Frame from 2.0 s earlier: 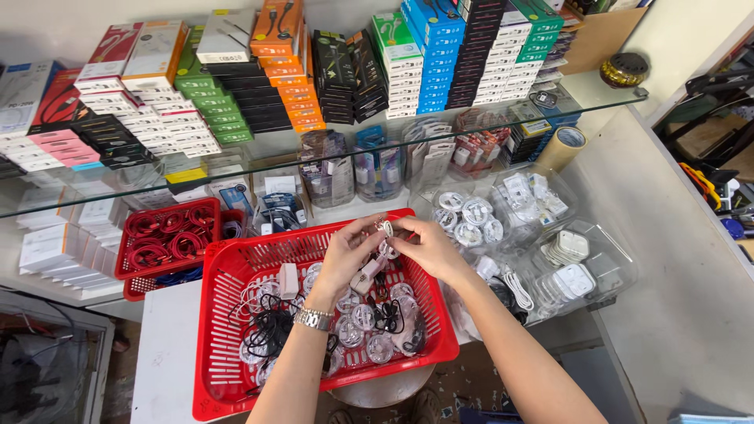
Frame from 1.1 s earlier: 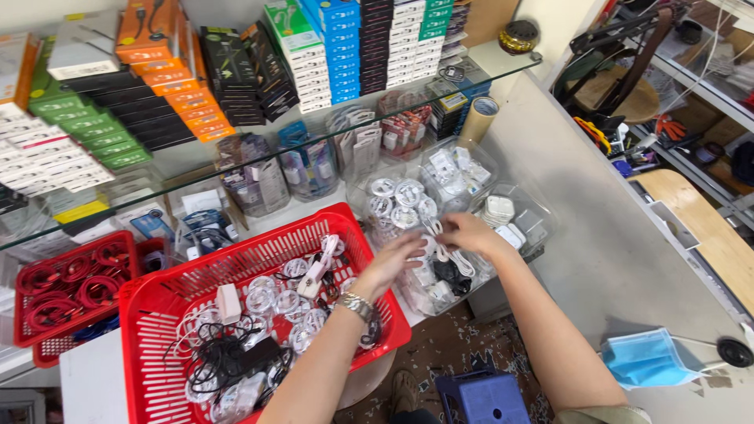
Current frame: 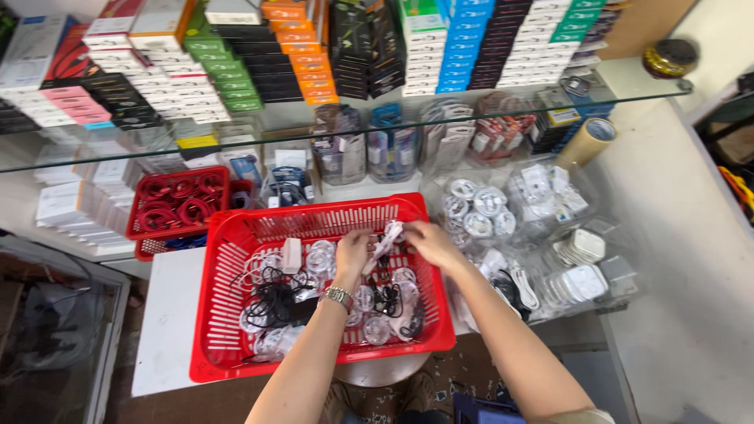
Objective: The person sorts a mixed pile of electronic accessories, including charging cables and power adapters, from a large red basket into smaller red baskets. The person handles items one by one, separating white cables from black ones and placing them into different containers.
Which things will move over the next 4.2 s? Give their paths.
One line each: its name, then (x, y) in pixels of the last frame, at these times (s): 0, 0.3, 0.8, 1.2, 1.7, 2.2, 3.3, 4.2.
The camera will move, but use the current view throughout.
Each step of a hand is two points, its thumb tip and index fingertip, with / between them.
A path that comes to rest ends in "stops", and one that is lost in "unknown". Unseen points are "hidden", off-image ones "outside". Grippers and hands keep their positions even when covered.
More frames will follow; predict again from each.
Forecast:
white charger with cord: (382, 247) (368, 257) (373, 239) stops
square white power adapter: hidden hidden (365, 266) (371, 265) (376, 268) stops
round wrapped white cable coil: hidden hidden hidden (339, 269) (352, 260) (371, 254) (487, 214) (461, 213)
left hand: (365, 236)/(373, 230) (334, 255)/(341, 250) (327, 266)/(335, 262) (301, 262)/(303, 260) (315, 261)/(310, 249) (324, 257)/(323, 250) (460, 229)/(466, 213) (314, 261)/(296, 256)
right hand: (407, 235)/(403, 228) (373, 273)/(371, 265) (361, 277)/(364, 252) (370, 265)/(368, 244) (357, 252)/(359, 248) (375, 256)/(375, 244) (487, 223)/(494, 206) (365, 260)/(363, 253)

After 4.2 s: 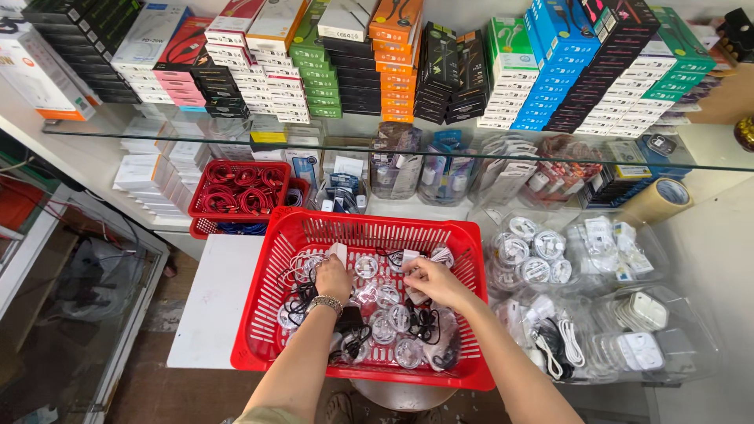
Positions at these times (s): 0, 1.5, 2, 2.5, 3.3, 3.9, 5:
small white box: (337, 254) (378, 246) (417, 245) (430, 247) (435, 251) (415, 248) hidden
folded white cable: hidden hidden hidden hidden (429, 253) (403, 242) (370, 253)
left hand: (352, 271)/(335, 262) (372, 254)/(371, 240) (419, 250)/(407, 250) (436, 259)/(427, 260) (420, 251)/(422, 250) (409, 254)/(401, 249) (362, 252)/(376, 252)
right hand: (408, 282)/(406, 273) (384, 260)/(391, 233) (419, 262)/(443, 229) (449, 264)/(453, 244) (454, 256)/(454, 253) (424, 259)/(424, 245) (384, 245)/(373, 241)

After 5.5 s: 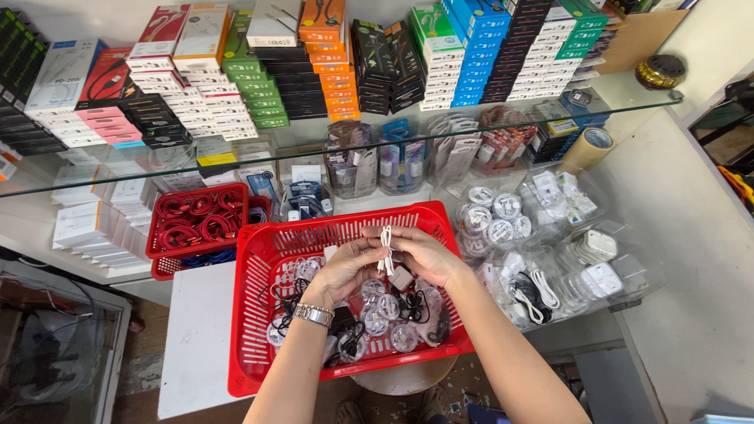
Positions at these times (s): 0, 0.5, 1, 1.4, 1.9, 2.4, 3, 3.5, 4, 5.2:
small white box: (331, 253) (331, 253) (331, 253) (331, 253) (331, 253) (333, 261) (211, 251) (231, 302) stops
folded white cable: (385, 250) (438, 245) (548, 279) (529, 296) stops
loosely looped white cable: (300, 272) (300, 272) (300, 272) (300, 272) (300, 272) (300, 272) hidden hidden (282, 274) (299, 225)
left hand: (382, 249)/(385, 248) (438, 244)/(436, 246) (525, 268)/(532, 265) (515, 254)/(516, 249) (362, 258)/(361, 255) (324, 275)/(318, 269) (220, 259)/(209, 255) (228, 291)/(211, 289) (269, 257)/(273, 253) (279, 226)/(285, 221)
right hand: (388, 238)/(370, 233) (451, 228)/(430, 228) (547, 268)/(550, 263) (524, 247)/(524, 246) (404, 257)/(403, 252) (332, 290)/(325, 275) (234, 257)/(229, 243) (237, 267)/(234, 261) (306, 309)/(306, 298) (328, 231)/(319, 234)

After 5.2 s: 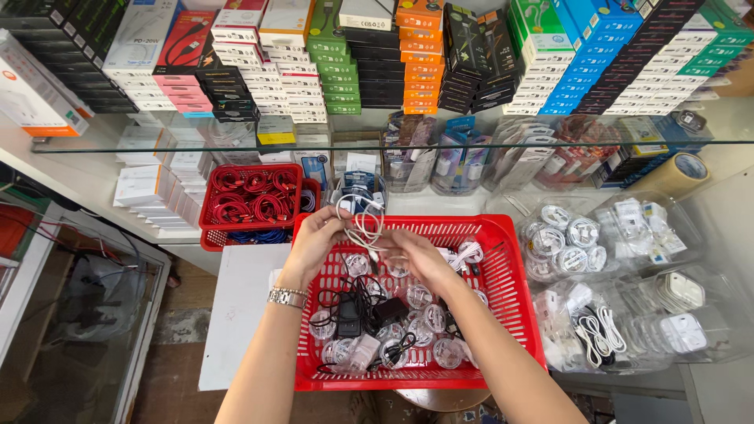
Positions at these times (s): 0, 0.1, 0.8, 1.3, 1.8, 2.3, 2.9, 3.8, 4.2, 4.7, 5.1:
loosely looped white cable: (362, 224) (369, 226) (434, 241) (452, 237) (509, 219) (495, 238) (504, 251) (478, 243) (405, 234) (274, 202) (273, 200)
left hand: (343, 223)/(349, 218) (347, 222)/(353, 218) (410, 240)/(415, 234) (438, 268)/(440, 258) (403, 259)/(406, 254) (472, 237)/(478, 233) (477, 246)/(483, 247) (470, 251)/(461, 242) (396, 243)/(394, 237) (267, 213)/(261, 208) (265, 207)/(259, 207)
right hand: (394, 235)/(381, 236) (396, 230)/(382, 228) (466, 231)/(455, 236) (483, 222)/(470, 222) (512, 208)/(500, 208) (519, 219)/(505, 219) (530, 243)/(507, 243) (489, 258)/(481, 247) (421, 239)/(409, 235) (283, 202)/(279, 197) (295, 200)/(292, 194)

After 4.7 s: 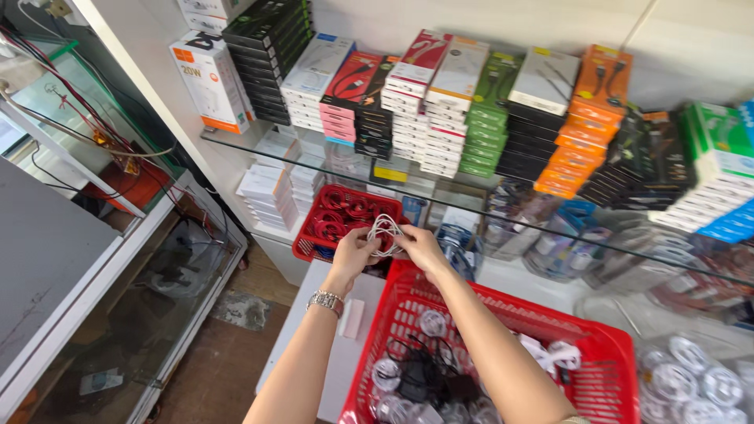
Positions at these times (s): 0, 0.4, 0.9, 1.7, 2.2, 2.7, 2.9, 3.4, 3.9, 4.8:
white charger with cord: (561, 374) (561, 374) (561, 374) (561, 374) (561, 374) (561, 374) (566, 381) (640, 394) (486, 361) (509, 358)
small coiled white USB cable: (564, 355) (564, 355) (564, 355) (564, 355) (564, 355) (564, 355) (564, 355) hidden hidden (610, 364)
left hand: (375, 244)/(370, 236) (368, 233)/(362, 231) (379, 225)/(371, 224) (475, 293)/(479, 298) (486, 362)/(489, 337) (511, 382)/(504, 366) (531, 358)/(526, 339) (584, 366)/(585, 348) (475, 353)/(465, 330) (567, 334)/(575, 344)
right hand: (394, 238)/(389, 231) (394, 234)/(392, 227) (392, 244)/(388, 239) (522, 311)/(510, 298) (574, 406)/(572, 392) (540, 364)/(547, 342) (562, 368)/(557, 352) (638, 364)/(624, 348) (525, 389)/(522, 376) (649, 384)/(635, 362)

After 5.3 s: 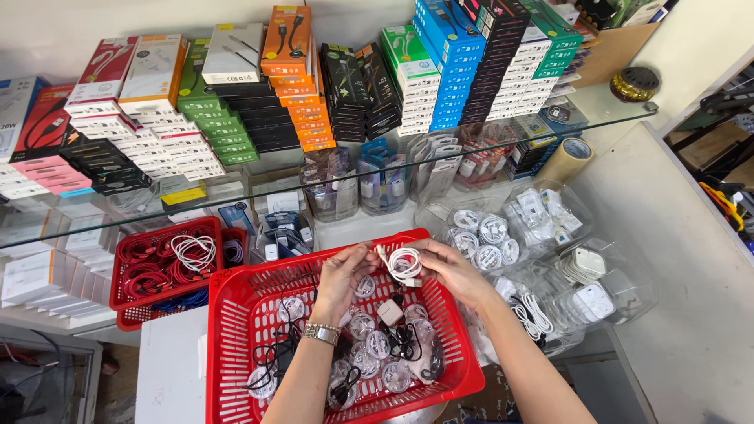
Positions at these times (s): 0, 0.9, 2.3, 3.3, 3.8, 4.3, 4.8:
small coiled white USB cable: (403, 264) (363, 268) (182, 258) (197, 255) stops
round wrapped white cable coil: (364, 286) hidden hidden (358, 287) (373, 275) (495, 232) (474, 239)
left hand: (360, 251)/(367, 246) (356, 271)/(367, 269) (188, 276)/(194, 269) (336, 302)/(340, 303) (362, 270)/(366, 264) (470, 247)/(471, 239) (464, 246)/(464, 240)
right hand: (419, 258)/(406, 251) (369, 268)/(357, 252) (200, 254)/(201, 247) (356, 299)/(366, 281) (384, 268)/(378, 261) (510, 237)/(503, 224) (493, 229)/(490, 227)

